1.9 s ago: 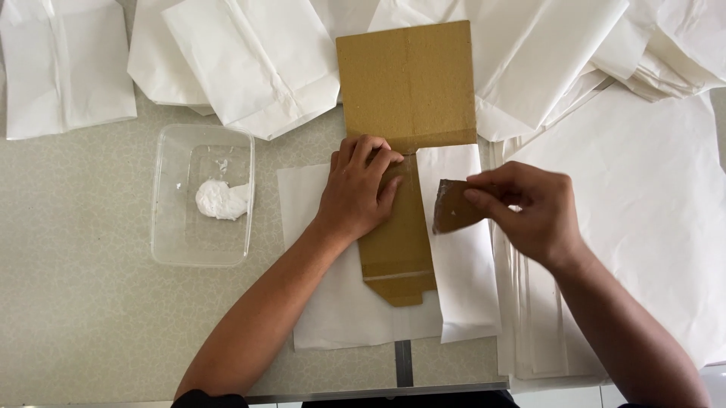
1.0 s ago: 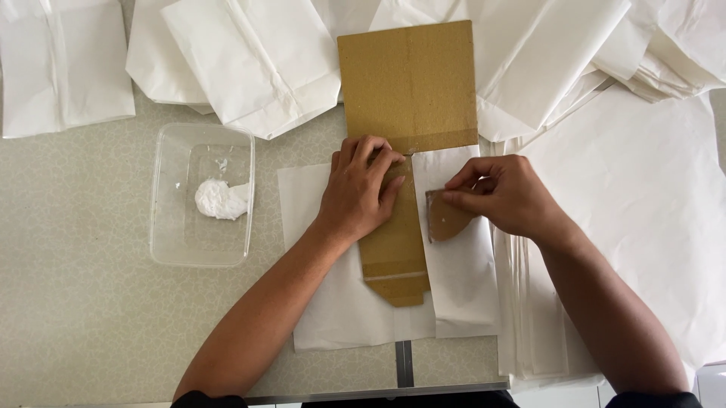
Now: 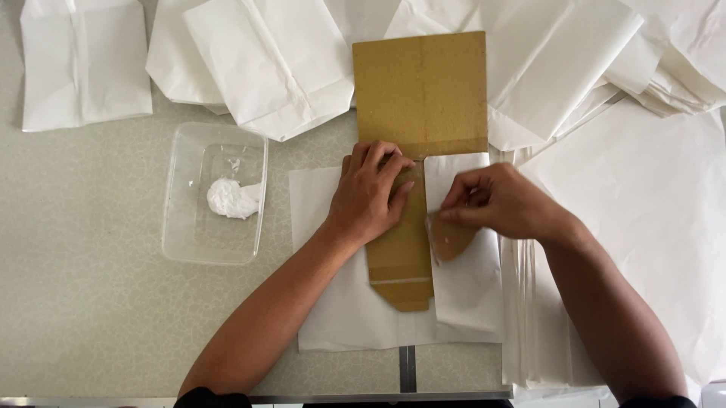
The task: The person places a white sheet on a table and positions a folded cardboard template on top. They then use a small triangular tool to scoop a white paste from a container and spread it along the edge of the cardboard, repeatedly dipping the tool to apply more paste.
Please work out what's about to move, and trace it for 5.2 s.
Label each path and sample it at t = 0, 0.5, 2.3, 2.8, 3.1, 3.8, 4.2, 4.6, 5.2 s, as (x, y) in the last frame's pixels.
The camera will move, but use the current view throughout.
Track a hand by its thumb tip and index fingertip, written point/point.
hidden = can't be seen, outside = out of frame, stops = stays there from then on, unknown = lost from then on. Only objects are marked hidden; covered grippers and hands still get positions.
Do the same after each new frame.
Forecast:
small triangular cardboard spreader: (449, 236) (443, 265) (213, 176) (307, 153) (453, 181) (455, 240) (448, 243) (456, 228) (456, 200)
left hand: (406, 184)/(408, 171) (408, 184)/(409, 171) (406, 185)/(406, 173) (403, 184)/(400, 148) (407, 182)/(407, 170) (412, 186)/(409, 171) (423, 204)/(415, 164) stops
right hand: (448, 219)/(447, 212) (436, 246)/(436, 241) (257, 176)/(249, 201) (328, 146)/(325, 137) (465, 158)/(461, 155) (453, 219)/(454, 218) (448, 225)/(450, 225) (459, 210)/(453, 190) (455, 224)/(452, 230)

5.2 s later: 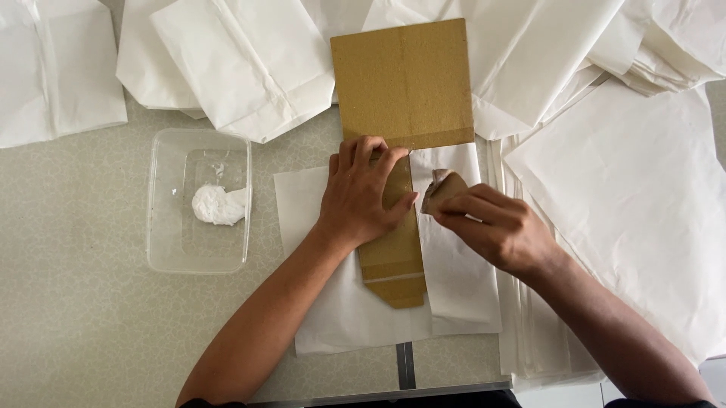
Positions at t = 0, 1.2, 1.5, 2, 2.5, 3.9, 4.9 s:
small triangular cardboard spreader: (444, 192) (440, 192) (438, 196) (438, 194) (449, 190) (438, 220) (433, 232)
left hand: (410, 201)/(403, 158) (409, 200)/(401, 158) (412, 198)/(402, 157) (412, 198)/(402, 157) (408, 198)/(403, 158) (407, 196)/(401, 157) (398, 187)/(393, 147)
right hand: (444, 216)/(442, 222) (442, 225)/(444, 228) (439, 225)/(445, 233) (440, 223)/(444, 231) (459, 206)/(458, 213) (434, 209)/(433, 202) (429, 215)/(431, 214)

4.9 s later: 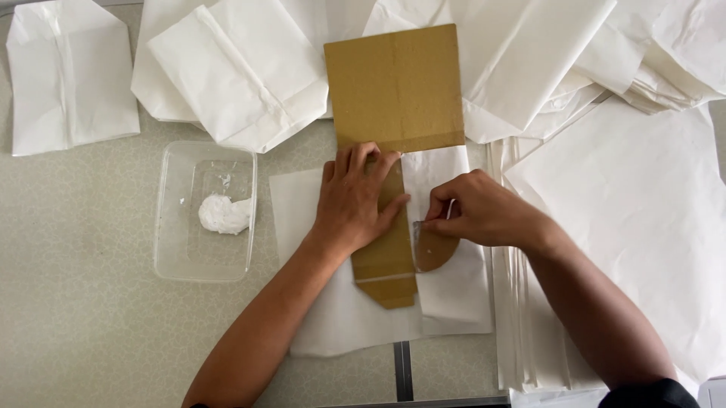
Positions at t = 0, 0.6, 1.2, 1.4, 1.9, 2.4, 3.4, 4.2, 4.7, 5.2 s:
small triangular cardboard spreader: (433, 245) (428, 251) (433, 196) (427, 211) (423, 276) (438, 227) (440, 289) (429, 238) (426, 276) (433, 240)
right hand: (430, 228)/(432, 227) (424, 232)/(425, 235) (436, 206)/(429, 208) (429, 233)/(430, 240) (432, 295)/(440, 302) (442, 213)/(439, 203) (431, 265)/(422, 251) (435, 259)/(445, 270) (435, 280)/(433, 280) (436, 222)/(430, 212)

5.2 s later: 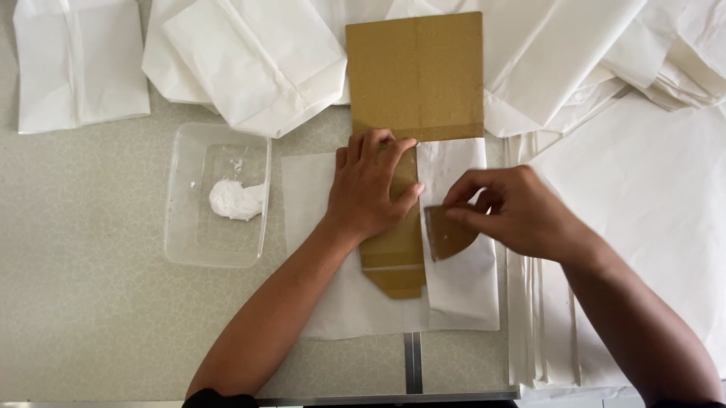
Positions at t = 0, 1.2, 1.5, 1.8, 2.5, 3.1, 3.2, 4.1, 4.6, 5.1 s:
small triangular cardboard spreader: (449, 232) (252, 186) (412, 209) (451, 227) (449, 243) (441, 288) (448, 250) (453, 242) (449, 297) (462, 334)
right hand: (453, 214)/(447, 203) (268, 181)/(253, 173) (430, 221)/(426, 211) (458, 243)/(463, 253) (458, 272)/(459, 274) (452, 297)/(460, 302) (458, 280)/(460, 282) (458, 243)/(462, 233) (449, 288)/(452, 287) (453, 317)/(451, 310)

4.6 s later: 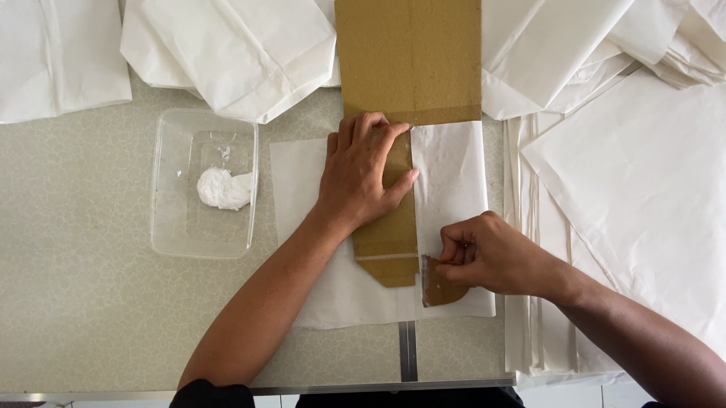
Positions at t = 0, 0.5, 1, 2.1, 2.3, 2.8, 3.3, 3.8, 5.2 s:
small triangular cardboard spreader: (442, 282) (454, 320) (438, 248) (433, 281) (442, 293) (443, 297) (443, 296) (436, 277) (323, 182)
folded brown cardboard template: (410, 128) (409, 119) (408, 108) stops
white paper sheet with folded side: (427, 226) (425, 219) (418, 205) stops
left hand: (410, 176)/(404, 132) (412, 165)/(406, 123) (409, 154)/(400, 111) (411, 153)/(400, 108) (412, 150)/(404, 106) (390, 153)/(396, 163) (403, 142)/(400, 150) (401, 146)/(407, 149) (398, 153)/(394, 164)
right hand: (442, 274)/(446, 272) (445, 302)/(443, 296) (429, 227)/(426, 223) (417, 258)/(435, 260) (419, 278)/(437, 275) (422, 280)/(425, 282) (421, 279)/(424, 281) (420, 258)/(421, 256) (343, 175)/(340, 146)

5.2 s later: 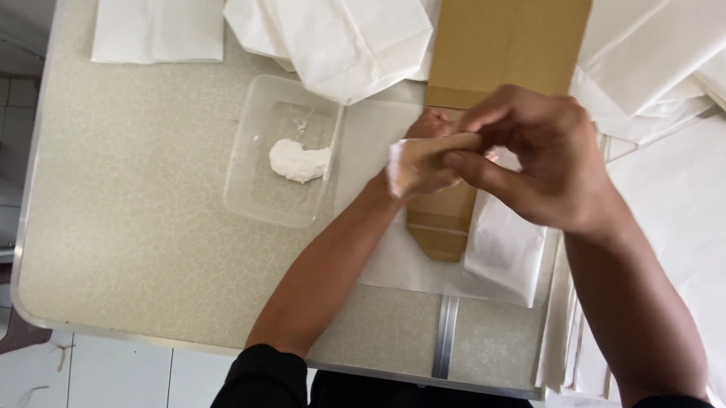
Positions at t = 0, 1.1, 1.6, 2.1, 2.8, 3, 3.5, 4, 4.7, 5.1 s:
small triangular cardboard spreader: (425, 163) (483, 292) (486, 267) (499, 267) (493, 285) (502, 260) (494, 305) (490, 270) (510, 229) (497, 226)
left hand: (472, 152)/(466, 162) (487, 178)/(483, 130) (484, 166)/(485, 128) (470, 138)/(487, 122) (487, 141)/(476, 152) (492, 144)/(482, 142) (481, 147)/(483, 150) (488, 148)/(477, 157) (489, 135)/(496, 136) (499, 151)/(468, 153)
right hand: (446, 159)/(453, 131) (501, 303)/(509, 306) (492, 264)/(486, 253) (503, 265)/(500, 255) (499, 281)/(493, 266) (509, 261)/(506, 245) (497, 296)/(491, 289) (492, 261)/(491, 256) (522, 235)/(514, 230) (516, 238)/(513, 220)

